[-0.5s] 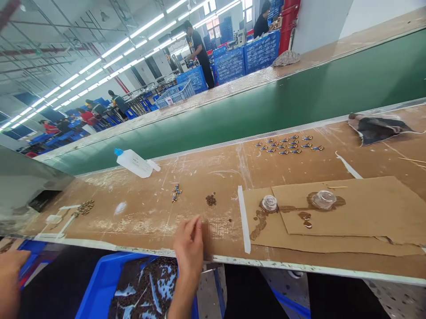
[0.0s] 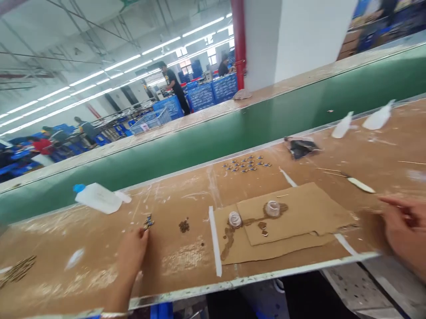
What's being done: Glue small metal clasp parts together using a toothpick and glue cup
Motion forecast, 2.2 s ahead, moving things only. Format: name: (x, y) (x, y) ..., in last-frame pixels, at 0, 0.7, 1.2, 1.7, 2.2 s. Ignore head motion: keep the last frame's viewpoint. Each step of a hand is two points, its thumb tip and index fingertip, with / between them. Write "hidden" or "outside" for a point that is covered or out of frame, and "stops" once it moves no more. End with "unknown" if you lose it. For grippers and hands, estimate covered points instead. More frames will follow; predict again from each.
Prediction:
small metal clasp part: hidden (164, 236) (258, 242) (269, 227) (273, 225)
left hand: (147, 230)/(149, 234) (167, 239)/(159, 236) (261, 243)/(249, 240) (269, 229)/(266, 230) (273, 228)/(273, 227)

